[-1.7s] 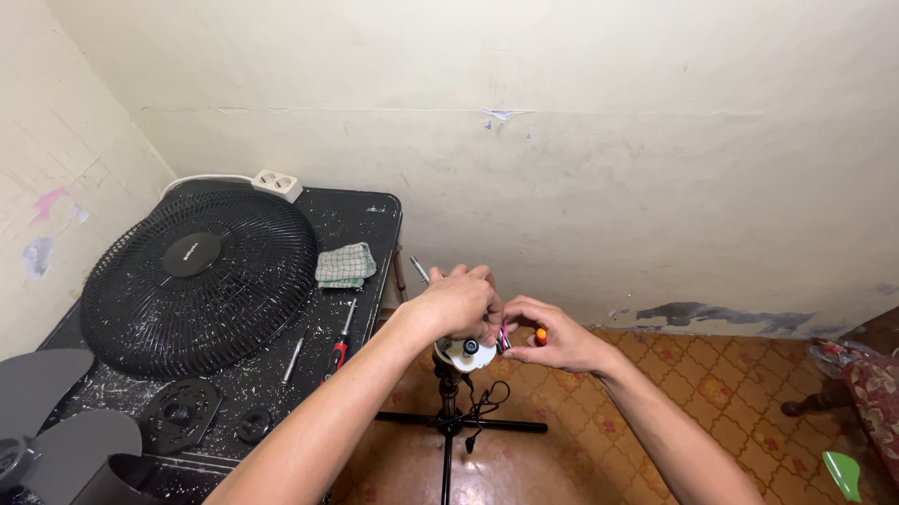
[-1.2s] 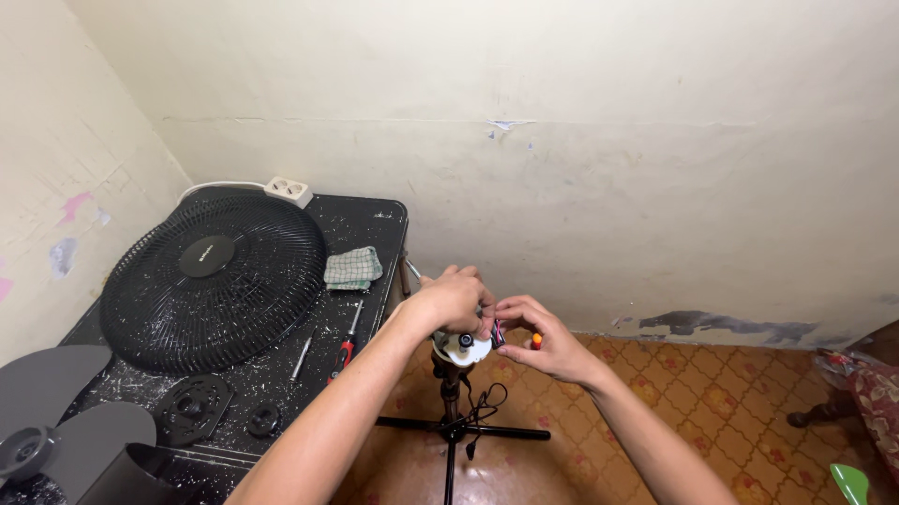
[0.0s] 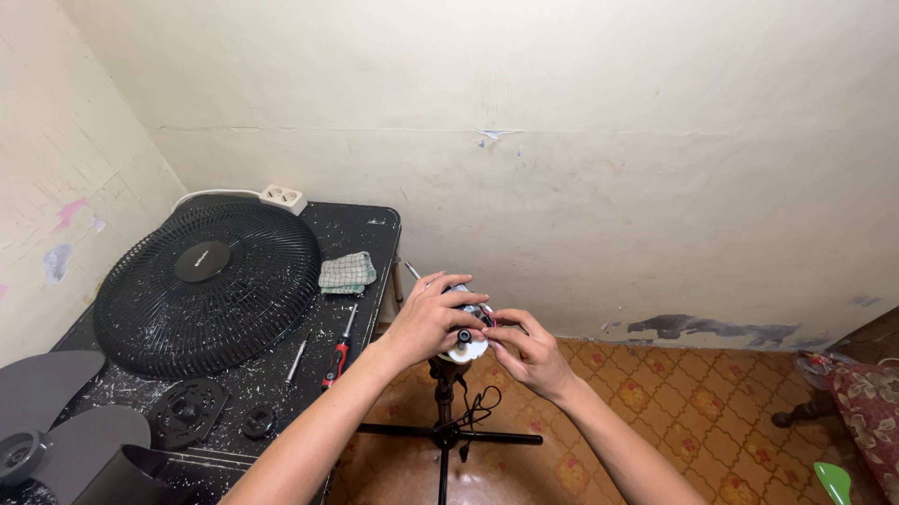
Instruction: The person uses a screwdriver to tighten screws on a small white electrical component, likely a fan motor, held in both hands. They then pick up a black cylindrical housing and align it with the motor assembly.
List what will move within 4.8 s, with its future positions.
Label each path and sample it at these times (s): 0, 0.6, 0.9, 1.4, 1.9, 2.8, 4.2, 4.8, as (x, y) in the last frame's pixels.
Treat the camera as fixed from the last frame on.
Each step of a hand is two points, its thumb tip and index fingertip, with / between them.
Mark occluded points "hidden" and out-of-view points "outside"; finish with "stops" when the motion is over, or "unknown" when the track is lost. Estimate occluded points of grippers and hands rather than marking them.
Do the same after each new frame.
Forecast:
red and orange screwdriver: hidden (529, 349) (528, 353) (558, 343) (532, 317) (505, 315) (482, 307) (484, 309)
right hand: (495, 346)/(487, 330) (500, 343)/(503, 323) (498, 343)/(499, 323) (531, 321)/(537, 303) (567, 271)/(562, 271) (510, 296)/(493, 297) (482, 310)/(472, 283) (478, 317)/(471, 286)

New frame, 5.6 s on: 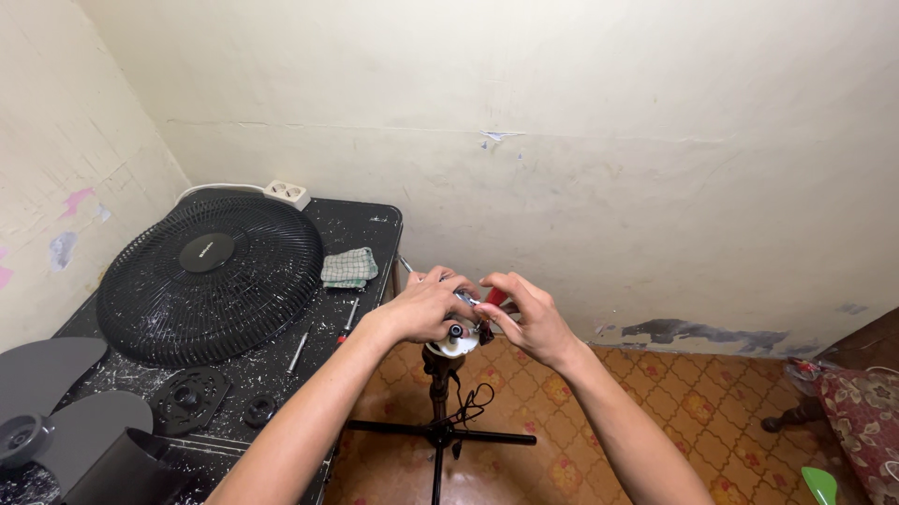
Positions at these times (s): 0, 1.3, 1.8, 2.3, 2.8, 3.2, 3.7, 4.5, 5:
red and orange screwdriver: (493, 299) (491, 301) (491, 298) (490, 296) (478, 302) (478, 300) (481, 312) (487, 300) (480, 305)
left hand: (449, 331)/(471, 325) (461, 334)/(475, 318) (457, 331)/(471, 317) (457, 335)/(468, 320) (453, 332)/(473, 295) (455, 334)/(464, 319) stops
right hand: (482, 308)/(485, 282) (478, 310)/(485, 283) (476, 305)/(481, 275) (485, 304)/(477, 270) (477, 309)/(463, 273) (479, 302)/(467, 276) (479, 324)/(470, 297) (471, 299)/(479, 284) (465, 314)/(465, 283)

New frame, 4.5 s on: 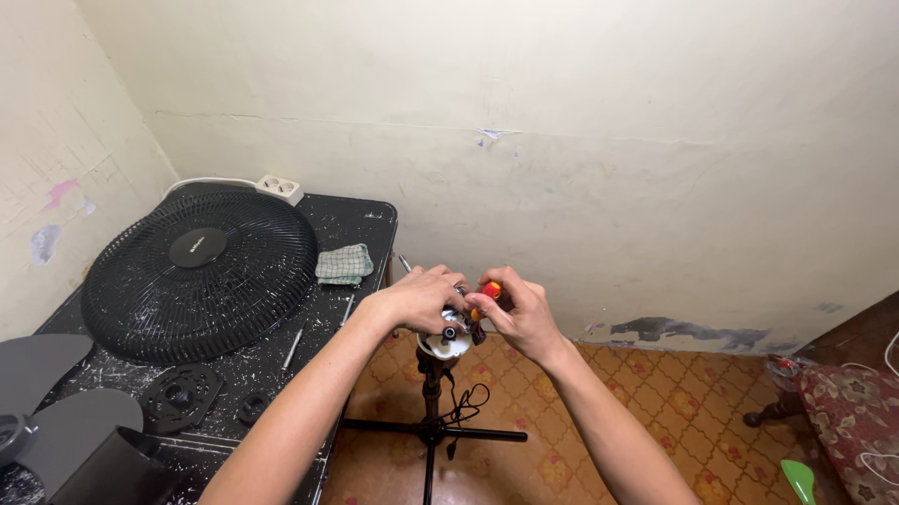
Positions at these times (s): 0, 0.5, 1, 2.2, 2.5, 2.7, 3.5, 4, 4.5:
red and orange screwdriver: (487, 296) (482, 301) (478, 301) (476, 315) (481, 312) (485, 303) (477, 305) (470, 305) (481, 292)
left hand: (457, 335)/(461, 319) (452, 336)/(464, 318) (449, 332)/(470, 311) (461, 335)/(466, 303) (459, 332)/(469, 311) (462, 341)/(466, 316) (451, 332)/(462, 310) (452, 338)/(462, 314) (452, 326)/(466, 297)
right hand: (471, 295)/(480, 280) (466, 309)/(466, 278) (465, 307)/(464, 283) (479, 314)/(468, 296) (462, 329)/(469, 302) (468, 309)/(480, 292) (462, 317)/(462, 293) (464, 304)/(454, 280) (453, 292)/(485, 290)

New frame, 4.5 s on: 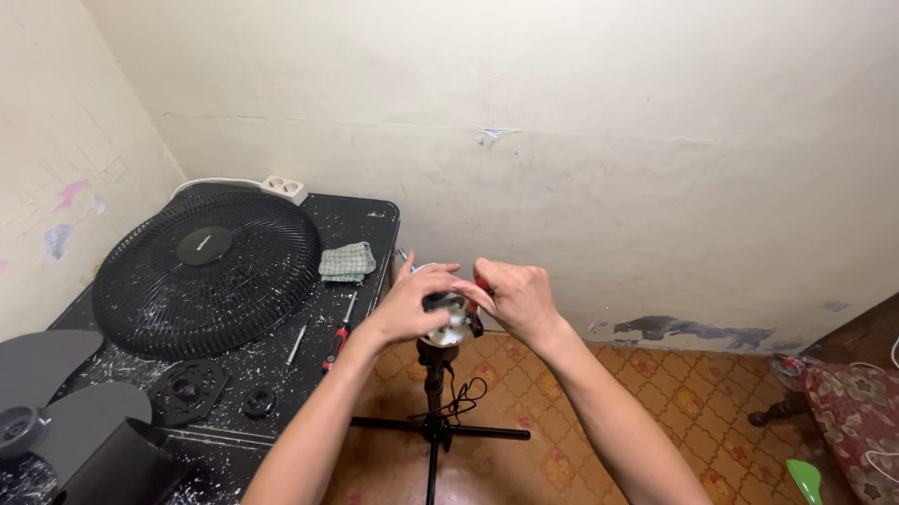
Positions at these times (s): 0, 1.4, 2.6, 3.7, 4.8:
white and silver fan motor: (444, 316) (448, 302) (454, 302) (451, 297) (449, 296)
left hand: (453, 320)/(466, 292) (478, 292)/(472, 289) (483, 300)/(479, 283) (470, 322)/(480, 296) (476, 323)/(482, 294)
right hand: (453, 285)/(485, 284) (483, 319)/(477, 292) (492, 336)/(487, 297) (493, 289)/(490, 278) (490, 289)/(481, 265)

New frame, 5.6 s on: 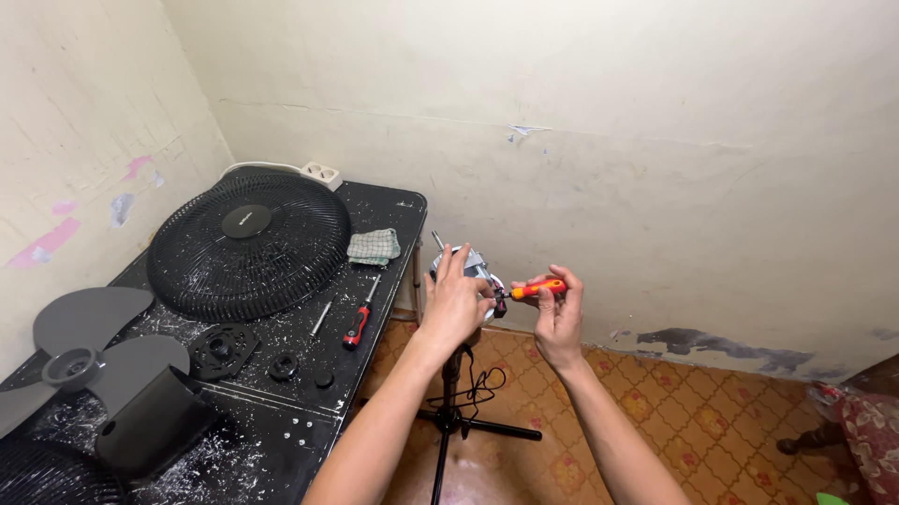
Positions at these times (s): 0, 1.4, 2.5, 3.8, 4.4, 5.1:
red and orange screwdriver: (534, 289) (527, 267) (510, 297) (546, 264) (516, 266) (496, 273)
right hand: (541, 289)/(550, 266) (529, 265)/(537, 237) (501, 299)/(492, 279) (560, 254)/(564, 237) (518, 262)/(523, 244) (505, 265)/(495, 247)

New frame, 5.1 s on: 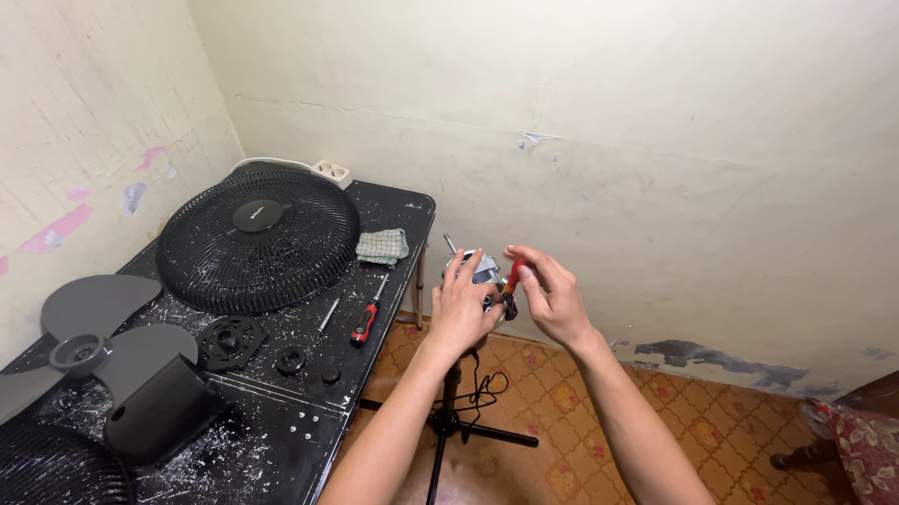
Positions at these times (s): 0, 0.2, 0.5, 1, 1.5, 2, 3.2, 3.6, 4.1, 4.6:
red and orange screwdriver: (513, 276) (517, 273) (519, 271) (519, 275) (515, 276) (513, 266) (526, 268) (520, 274) (531, 270) (525, 279)
left hand: (499, 313)/(495, 305) (499, 315)/(496, 306) (500, 313)/(496, 305) (499, 315)/(497, 306) (501, 314)/(497, 305) (512, 298)/(507, 287) (526, 302)/(517, 279) (517, 292)/(517, 285) (520, 295)/(515, 283) (531, 314)/(518, 283)

